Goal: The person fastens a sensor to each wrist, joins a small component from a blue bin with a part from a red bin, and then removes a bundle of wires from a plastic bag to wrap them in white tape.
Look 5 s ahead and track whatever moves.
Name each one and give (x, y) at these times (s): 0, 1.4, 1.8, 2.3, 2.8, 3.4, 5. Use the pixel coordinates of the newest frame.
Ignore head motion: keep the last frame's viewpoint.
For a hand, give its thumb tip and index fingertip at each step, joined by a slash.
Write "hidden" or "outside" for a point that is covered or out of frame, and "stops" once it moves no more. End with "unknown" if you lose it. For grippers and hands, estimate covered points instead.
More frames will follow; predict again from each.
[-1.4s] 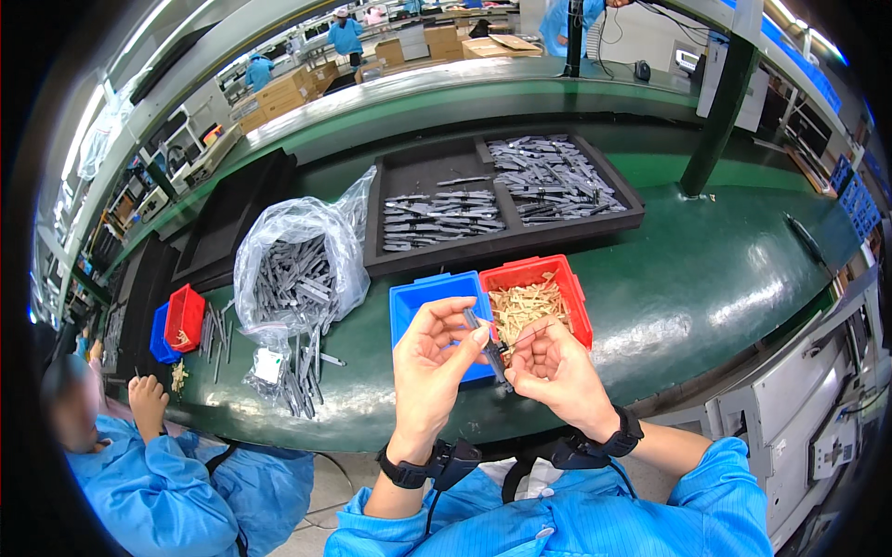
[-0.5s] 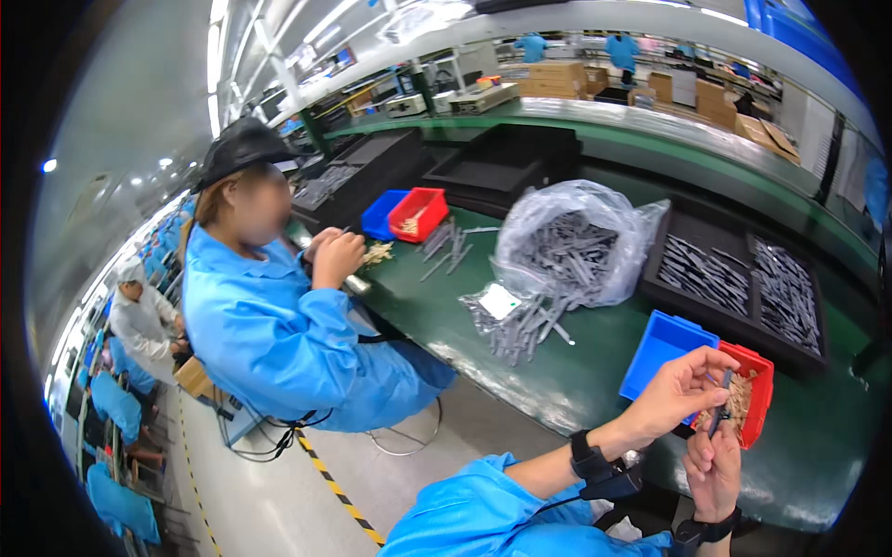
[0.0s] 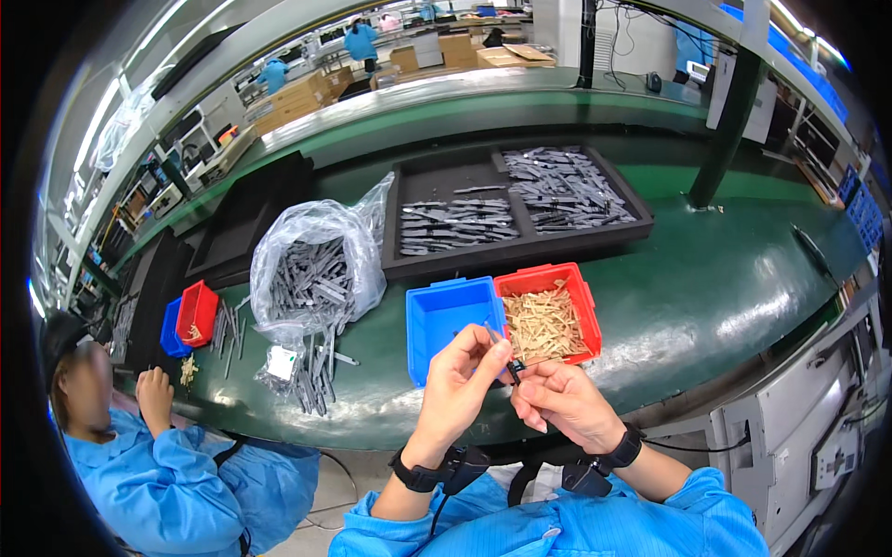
gray plastic strip with black flex circuit: (505, 355) (525, 343) (520, 348) (520, 347) (521, 345) hidden hidden
left hand: (506, 349)/(502, 352) (518, 366)/(525, 358) (517, 371)/(520, 364) (518, 368)/(519, 364) (522, 364)/(515, 357) (435, 384)/(431, 352) (384, 370)/(387, 362)
right hand: (525, 381)/(509, 382) (546, 372)/(536, 377) (541, 374)/(532, 378) (539, 375)/(532, 374) (539, 371)/(533, 369) (563, 168)/(561, 161) (507, 437)/(490, 424)

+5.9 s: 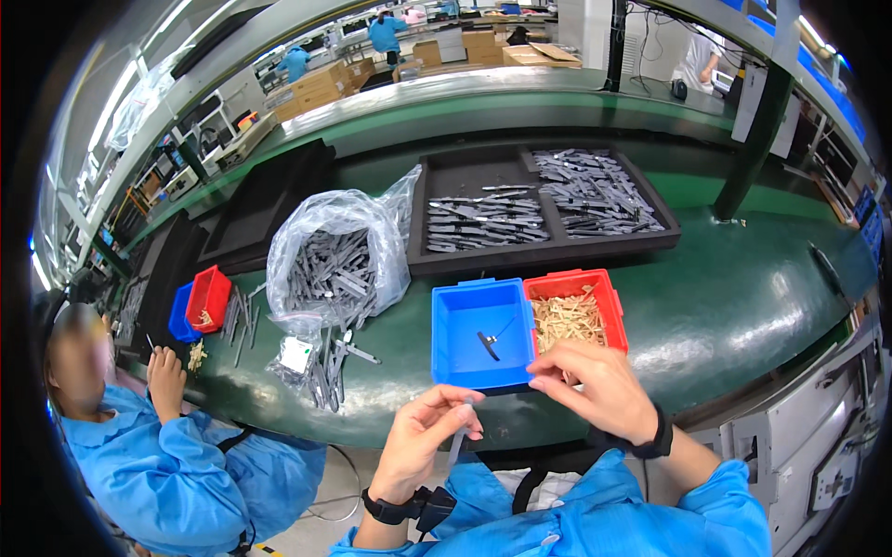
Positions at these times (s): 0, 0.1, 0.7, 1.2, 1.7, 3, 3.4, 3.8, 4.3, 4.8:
gray plastic strip: (459, 436) (453, 425) (453, 434) (445, 429) (413, 411) (497, 412) (508, 404) hidden hidden hidden
small black flex circuit: (488, 345) (488, 345) (488, 345) (488, 345) (479, 326) (534, 410) (554, 402) (574, 394) (593, 436) (571, 384)
left hand: (466, 409)/(476, 396) (451, 405)/(461, 394) (445, 407)/(457, 395) (437, 401)/(444, 393) (427, 394)/(435, 381) (529, 408)/(527, 405) (547, 395)/(541, 392) (568, 394)/(563, 388) (560, 342)/(554, 341) (554, 375)/(558, 364)
right hand: (539, 385)/(538, 370) (522, 361)/(524, 348) (489, 346)/(493, 344) (497, 330)/(492, 322) (498, 341)/(488, 321) (547, 402)/(540, 396) (561, 400)/(558, 394) (579, 398)/(586, 391) (606, 423)/(604, 419) (582, 384)/(582, 380)

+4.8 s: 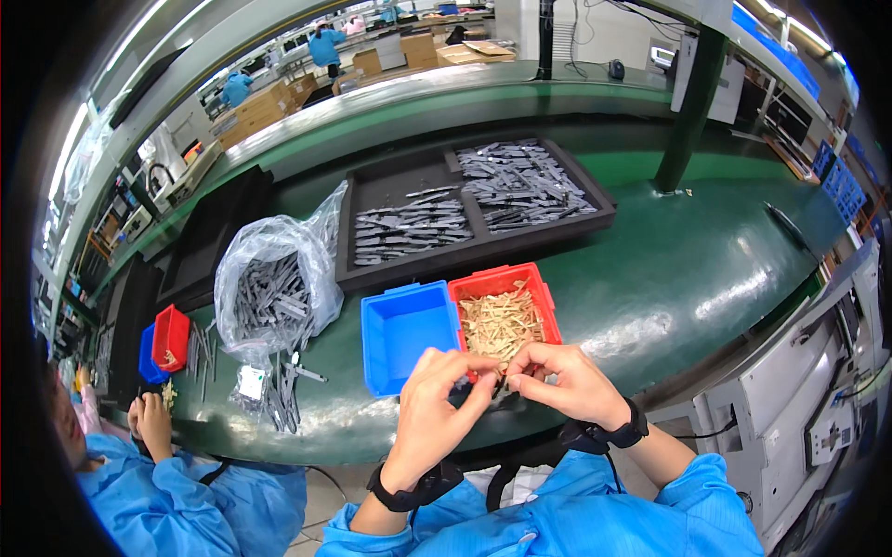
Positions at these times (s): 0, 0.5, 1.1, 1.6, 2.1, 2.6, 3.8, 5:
small black flex circuit: (502, 382) (477, 396) (479, 416) (471, 408) (463, 390) (469, 399) (503, 417) (470, 433)
left hand: (482, 374)/(485, 363) (470, 396)/(462, 390) (472, 408)/(469, 401) (451, 390)/(453, 388) (443, 376)/(444, 378) (444, 383)/(449, 382) (416, 418)/(427, 421) (453, 393)/(453, 377)
right hand: (515, 380)/(516, 376) (487, 395)/(493, 385) (482, 405)/(475, 399) (512, 436)/(501, 424) (523, 328)/(512, 316) (489, 400)/(486, 387) (510, 409)/(509, 415) (475, 433)/(486, 433)

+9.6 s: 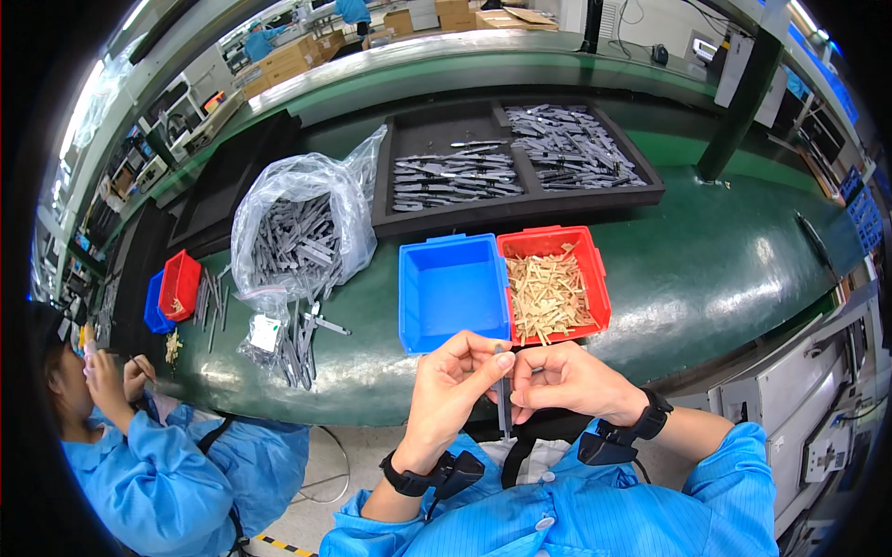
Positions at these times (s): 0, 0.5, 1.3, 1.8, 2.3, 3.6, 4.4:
gray plastic strip: (503, 393) (502, 392) (505, 372) (510, 372) (513, 370) (495, 346) (494, 342)
small black flex circuit: (507, 395) (504, 392) (512, 373) (514, 375) (517, 375) (502, 357) (502, 350)
left hand: (506, 357)/(504, 351) (501, 353)/(508, 338) (510, 386)/(503, 351) (513, 392)/(509, 356) (515, 393)/(510, 358) (494, 344)/(483, 332) (493, 344)/(500, 323)
right hand: (515, 395)/(521, 398) (509, 390)/(518, 396) (527, 360)/(529, 351) (525, 379)/(535, 368) (527, 370)/(536, 363) (519, 371)/(496, 372) (522, 365)/(505, 377)

